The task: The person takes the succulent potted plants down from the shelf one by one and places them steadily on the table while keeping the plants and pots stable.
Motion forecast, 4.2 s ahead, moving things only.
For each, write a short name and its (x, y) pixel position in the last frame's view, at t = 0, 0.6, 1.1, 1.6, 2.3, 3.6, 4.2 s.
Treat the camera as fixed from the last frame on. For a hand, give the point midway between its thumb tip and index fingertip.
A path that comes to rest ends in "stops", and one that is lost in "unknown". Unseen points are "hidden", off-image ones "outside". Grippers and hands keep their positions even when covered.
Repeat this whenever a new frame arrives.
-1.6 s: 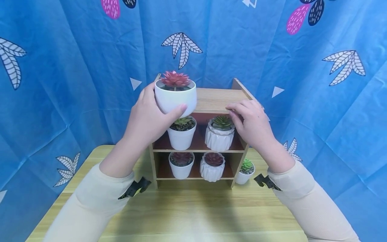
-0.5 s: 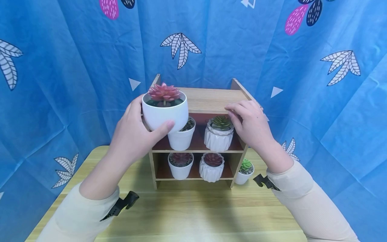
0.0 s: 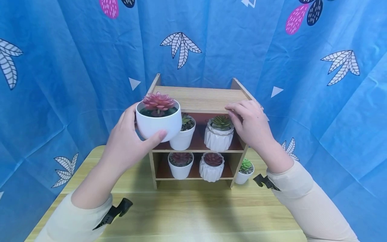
red succulent in round white pot: (158, 119) (149, 126) (145, 133) (142, 138) (133, 147) (130, 160) (132, 163)
left hand: (151, 116) (141, 124) (137, 131) (133, 136) (124, 146) (122, 160) (125, 163)

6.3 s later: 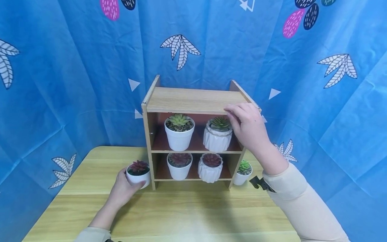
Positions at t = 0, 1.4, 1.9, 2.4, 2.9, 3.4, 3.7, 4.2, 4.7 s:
red succulent in round white pot: (138, 175) (141, 176) (141, 176) (141, 176) (146, 177) stops
left hand: (133, 175) (136, 179) (136, 179) (132, 178) (133, 171) (133, 161) (135, 156) (141, 147) (148, 139)

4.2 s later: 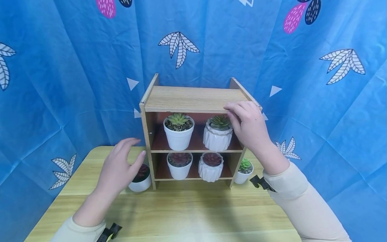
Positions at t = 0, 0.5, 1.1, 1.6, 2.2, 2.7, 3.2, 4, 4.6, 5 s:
left hand: (139, 147) (146, 139) (157, 129) (164, 117) (170, 108) stops

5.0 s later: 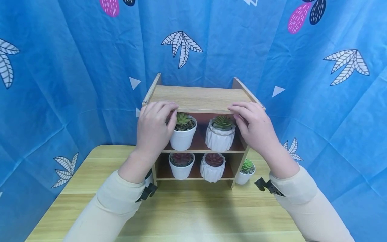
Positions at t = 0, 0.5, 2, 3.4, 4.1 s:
right hand: (230, 111) (236, 113) (231, 129) (226, 127) (222, 127)

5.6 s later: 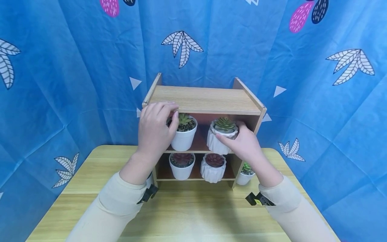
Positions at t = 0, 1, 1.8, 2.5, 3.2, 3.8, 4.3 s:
green succulent in ribbed white pot: (223, 136) (227, 142) (237, 149) (251, 157) (265, 159) (271, 159) (274, 158)
right hand: (223, 128) (229, 135) (239, 140) (255, 147) (269, 151) (275, 151) (279, 151)

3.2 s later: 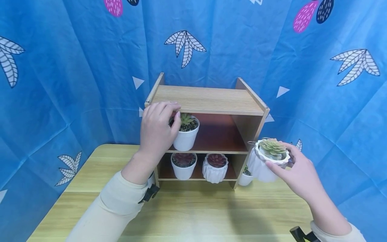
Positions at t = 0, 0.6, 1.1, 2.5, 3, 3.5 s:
green succulent in ribbed white pot: (268, 160) (274, 159) (277, 159) (278, 160) (277, 162) (274, 164)
right hand: (272, 152) (278, 152) (282, 152) (282, 156) (280, 157) (276, 160)

